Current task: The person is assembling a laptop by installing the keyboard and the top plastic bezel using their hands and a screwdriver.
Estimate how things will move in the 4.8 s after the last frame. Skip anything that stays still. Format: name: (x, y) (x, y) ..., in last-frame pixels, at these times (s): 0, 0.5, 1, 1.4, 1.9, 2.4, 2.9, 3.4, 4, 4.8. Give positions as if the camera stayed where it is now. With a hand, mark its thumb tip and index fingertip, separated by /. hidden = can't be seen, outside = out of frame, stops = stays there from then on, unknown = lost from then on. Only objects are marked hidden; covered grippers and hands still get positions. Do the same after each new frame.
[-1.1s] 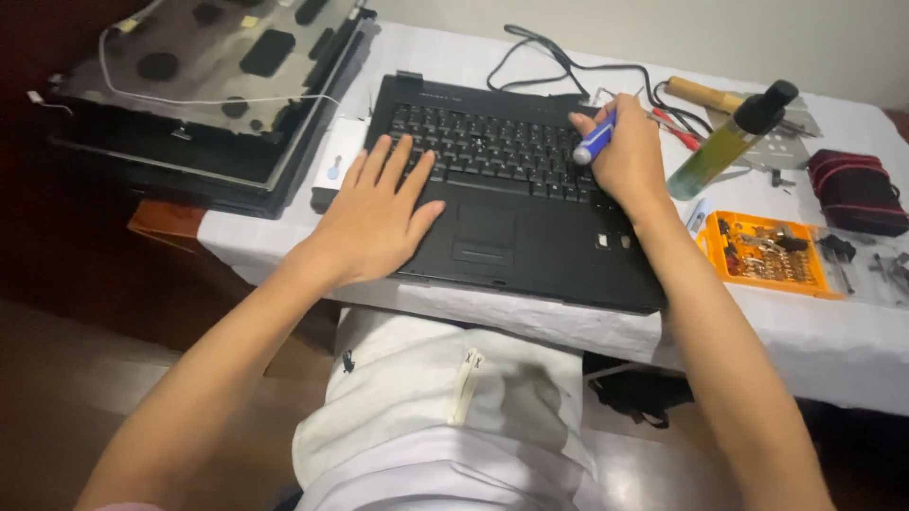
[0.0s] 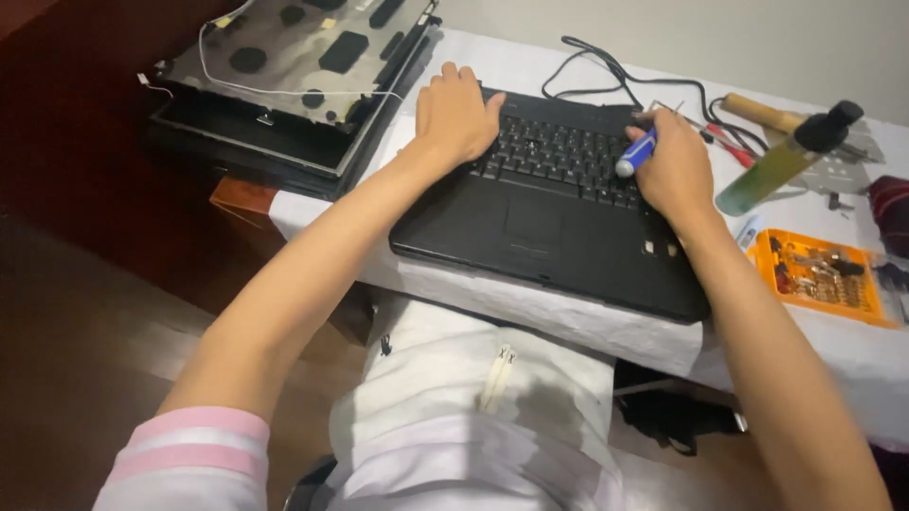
blue-handled screwdriver: (641, 149) (640, 148) (634, 145) (550, 255) (505, 287) (545, 175) (518, 140) (580, 110) (584, 109) (586, 82)
left hand: (502, 93)/(466, 87) (501, 86)/(475, 89) (531, 89)/(495, 62) (542, 161)/(530, 129) (497, 180)/(488, 144) (496, 176)/(491, 149) (495, 173)/(488, 147) (495, 174)/(478, 134) (543, 86)/(527, 74) (549, 125)/(550, 105)
right hand: (630, 128)/(639, 125) (634, 129)/(641, 124) (635, 144)/(632, 120) (519, 231)/(514, 204) (478, 249)/(479, 219) (536, 165)/(534, 134) (515, 126)/(523, 105) (547, 94)/(547, 81) (555, 94)/(553, 82) (579, 68)/(570, 71)

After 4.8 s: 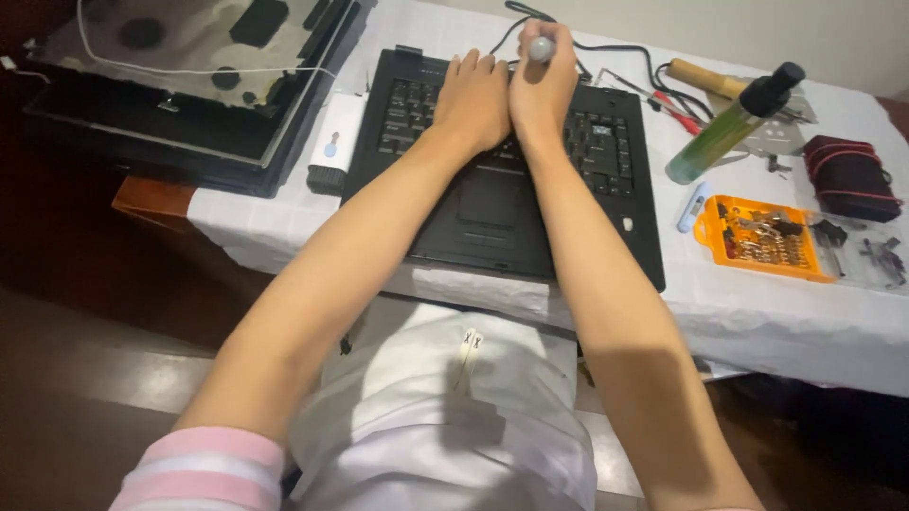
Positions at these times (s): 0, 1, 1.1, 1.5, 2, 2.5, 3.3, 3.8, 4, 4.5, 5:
black laptop base with keyboard: (500, 165) (500, 165) (500, 165) (500, 165) (500, 165) (509, 167) (534, 162) (500, 294) (496, 291) (494, 295) (510, 306)
blue-handled screwdriver: (541, 50) (605, 102) (602, 104) (593, 113) (603, 105) (626, 129) (713, 137) (671, 292) (656, 304) (658, 321) (614, 303)
left hand: (504, 98)/(504, 76) (520, 85)/(503, 63) (521, 86)/(504, 62) (456, 105)/(413, 63) (428, 90)/(408, 60) (407, 85)/(394, 70) (391, 7)/(369, 19) (372, 174)/(338, 139) (370, 181)/(342, 140) (362, 196)/(344, 165) (602, 298)/(674, 293)
right hand: (533, 34)/(524, 38) (576, 86)/(583, 66) (573, 89)/(578, 66) (581, 101)/(577, 71) (589, 89)/(586, 64) (648, 141)/(640, 114) (706, 93)/(729, 56) (662, 246)/(682, 214) (654, 257)/(673, 223) (646, 265)/(662, 231) (620, 246)/(633, 212)

